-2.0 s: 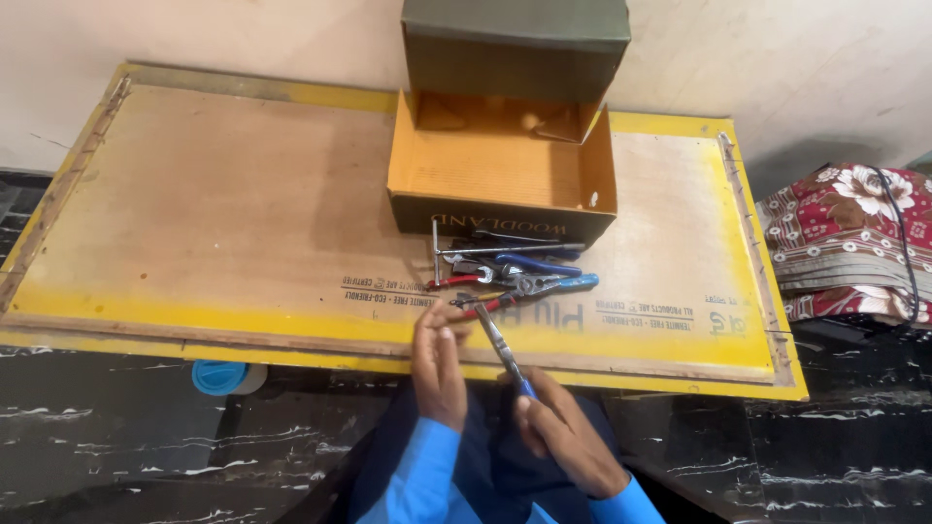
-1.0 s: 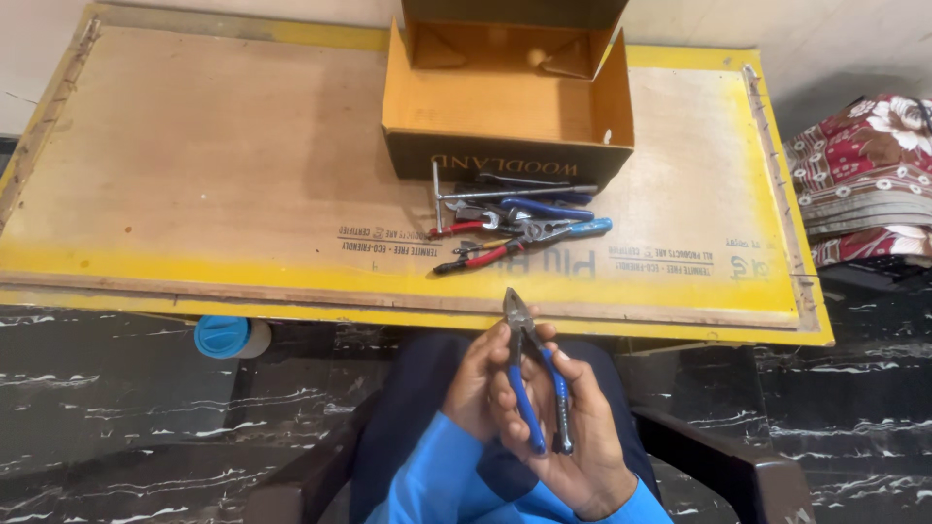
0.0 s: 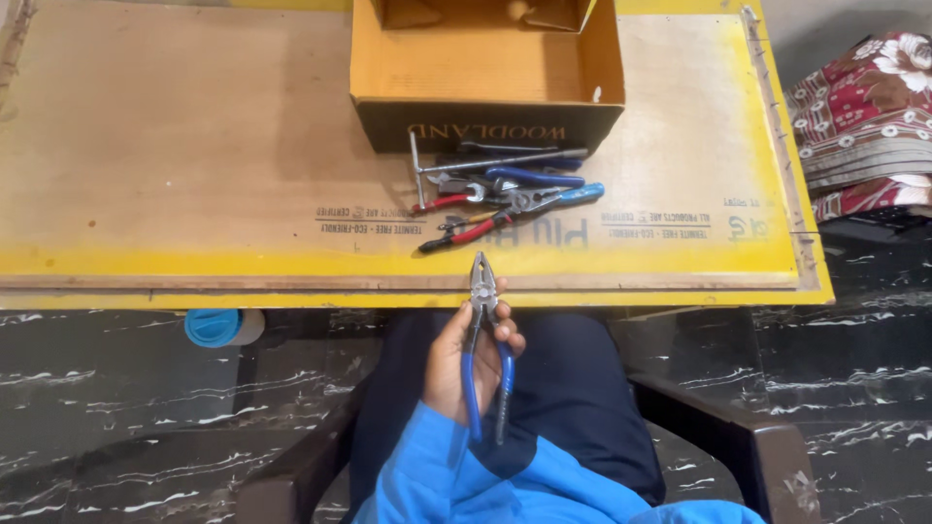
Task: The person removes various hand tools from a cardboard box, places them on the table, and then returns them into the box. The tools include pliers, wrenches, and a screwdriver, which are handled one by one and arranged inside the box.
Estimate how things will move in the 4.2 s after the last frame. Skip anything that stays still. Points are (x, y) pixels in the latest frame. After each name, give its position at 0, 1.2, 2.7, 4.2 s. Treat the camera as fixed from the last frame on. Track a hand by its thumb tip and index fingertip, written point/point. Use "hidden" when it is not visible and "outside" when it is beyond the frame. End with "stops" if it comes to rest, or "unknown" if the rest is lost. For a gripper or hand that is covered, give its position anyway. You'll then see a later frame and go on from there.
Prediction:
blue-handled combination pliers: (486, 332) (497, 326) (511, 334) (536, 336)
left hand: (467, 301)/(502, 282) (476, 303)/(486, 272) (491, 303)/(502, 282) (542, 363)/(538, 309)
right hand: outside/(522, 475) (508, 377)/(511, 327) (539, 354)/(495, 363) (509, 392)/(514, 329)

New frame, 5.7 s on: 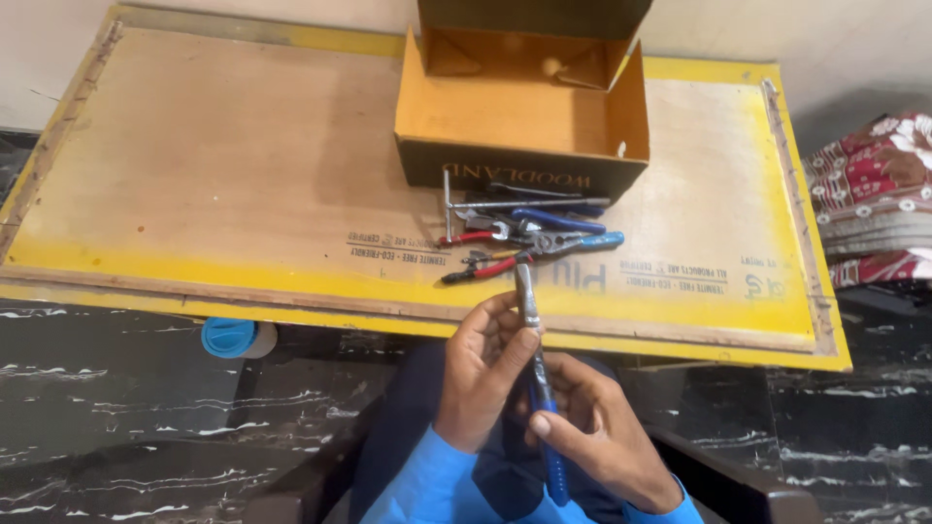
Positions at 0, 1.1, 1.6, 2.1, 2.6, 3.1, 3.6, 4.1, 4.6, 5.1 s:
blue-handled combination pliers: (539, 376) (469, 103) (433, 84) (433, 106) (430, 112) (426, 103) stops
red-handled combination pliers: (517, 250) (517, 250) (517, 250) (517, 250) (517, 250) (517, 250) (517, 250) (517, 250) (517, 250) (506, 268)
left hand: (532, 332)/(527, 296) (481, 178)/(469, 136) (470, 166)/(469, 133) (449, 162)/(434, 120) (444, 164)/(438, 126) (449, 166)/(433, 118) (469, 259)/(459, 224) (489, 268)/(466, 231) (496, 273)/(465, 228) (499, 274)/(467, 230)
right hand: (532, 421)/(516, 371) (460, 96)/(475, 131) (420, 66)/(438, 101) (421, 116)/(451, 134) (420, 142)/(451, 127) (428, 117)/(444, 96) (568, 187)/(564, 171) (552, 255)/(563, 217) (547, 266)/(560, 231) (536, 273)/(544, 232)

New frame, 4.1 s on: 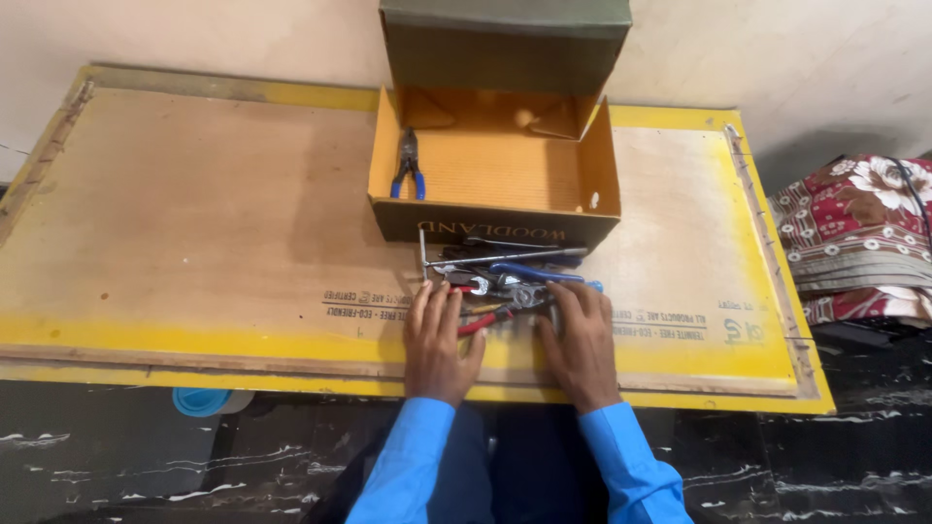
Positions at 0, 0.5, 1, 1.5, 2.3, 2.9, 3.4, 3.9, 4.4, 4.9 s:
red-handled combination pliers: (498, 306) (498, 306) (497, 318) (495, 321) (544, 338) (503, 359) (501, 354) (512, 367) (515, 369) (526, 385)
left hand: (478, 329)/(454, 292) (485, 334)/(453, 291) (488, 335)/(455, 292) (486, 340)/(457, 294) (484, 341)/(456, 302) (456, 329)/(499, 309) (482, 325)/(502, 317) (472, 331)/(514, 316) (500, 342)/(525, 329) (491, 340)/(523, 324)
right hand: (542, 320)/(552, 282) (537, 329)/(549, 294) (526, 336)/(533, 295) (531, 332)/(539, 304) (584, 375)/(579, 360) (547, 399)/(513, 383) (527, 401)/(509, 433) (543, 402)/(496, 425) (528, 409)/(492, 431) (543, 411)/(496, 424)

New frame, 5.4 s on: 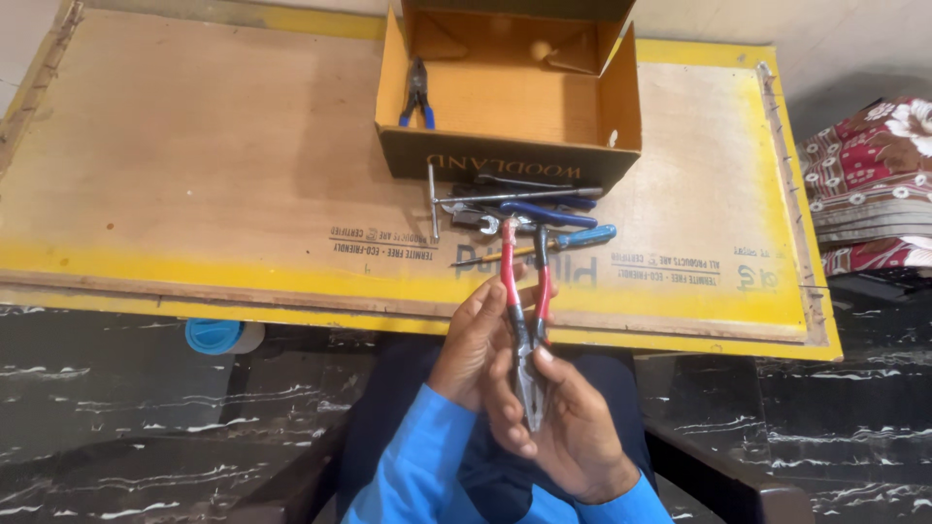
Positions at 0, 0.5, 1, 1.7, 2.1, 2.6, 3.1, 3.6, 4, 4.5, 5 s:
red-handled combination pliers: (526, 323) (517, 323) (519, 315) (529, 273) (516, 165) (487, 70) (465, 100) (462, 102) stops
left hand: (496, 283)/(526, 267) (496, 290)/(517, 279) (510, 291)/(531, 280) (509, 240)/(545, 233) (507, 197)/(505, 155) (475, 130)/(481, 100) (461, 122)/(466, 108) (460, 129)/(466, 109) (463, 132)/(468, 110) (462, 136)/(469, 112) (466, 213)/(458, 172)
right hand: (545, 348)/(499, 373) (538, 351)/(486, 360) (539, 344)/(496, 352) (536, 306)/(529, 279) (527, 190)/(526, 174) (487, 76)/(493, 82) (466, 125)/(479, 105) (462, 139)/(485, 122) (464, 140)/(478, 115) (470, 124)/(487, 106) (531, 166)/(530, 142)

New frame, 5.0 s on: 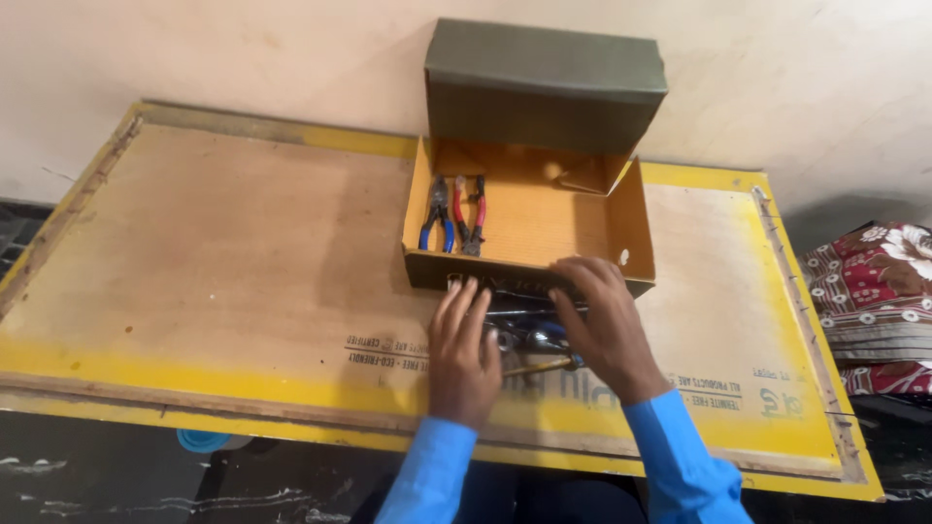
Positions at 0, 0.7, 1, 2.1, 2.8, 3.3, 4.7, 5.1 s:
metal T-handle socket wrench: (524, 311) (524, 311) (531, 310) (533, 312) (563, 431) (576, 476) (556, 485) (546, 477)
left hand: (488, 332)/(482, 293) (505, 368)/(481, 327) (501, 368)/(475, 324) (453, 333)/(459, 320) (464, 403)/(479, 383) (474, 432)/(483, 404) (516, 482)/(536, 456) (500, 460)/(513, 444)
right hand: (554, 294)/(554, 271) (592, 352)/(597, 323) (589, 336)/(591, 313) (616, 319)/(623, 300) (661, 499)/(673, 457) outside (647, 498)/outside (645, 501)/outside

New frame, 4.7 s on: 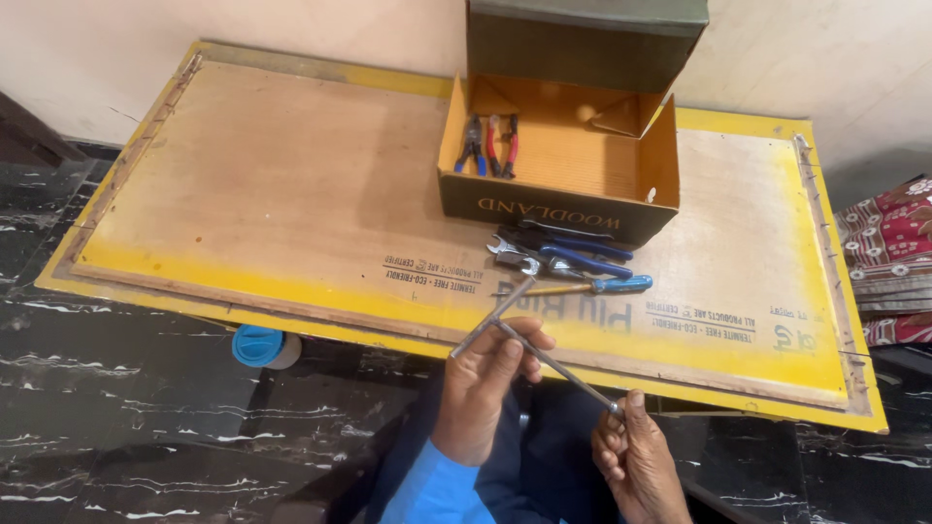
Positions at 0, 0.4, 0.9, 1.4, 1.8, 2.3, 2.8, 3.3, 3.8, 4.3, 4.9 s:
metal T-handle socket wrench: (556, 365) (547, 358) (555, 333) (570, 175) (547, 111) (554, 100) (546, 101) (541, 96) (540, 95) (550, 90) (550, 90)
left hand: (519, 342)/(538, 326) (507, 330)/(519, 319) (539, 317)/(554, 300) (550, 184)/(555, 161) (537, 116)/(535, 108) (527, 95)/(531, 98) (523, 100)/(515, 100) (513, 114)/(508, 112) (508, 107)/(507, 106) (519, 135)/(513, 133) (550, 162)/(542, 179)
right hand: (639, 391)/(619, 427) (637, 393)/(611, 427) (592, 390)/(587, 369) (619, 224)/(614, 210) (584, 128)/(584, 126) (569, 100)/(567, 100) (578, 119)/(575, 116) (581, 118)/(581, 117) (578, 117)/(580, 117) (567, 138)/(573, 118) (576, 168)/(579, 177)

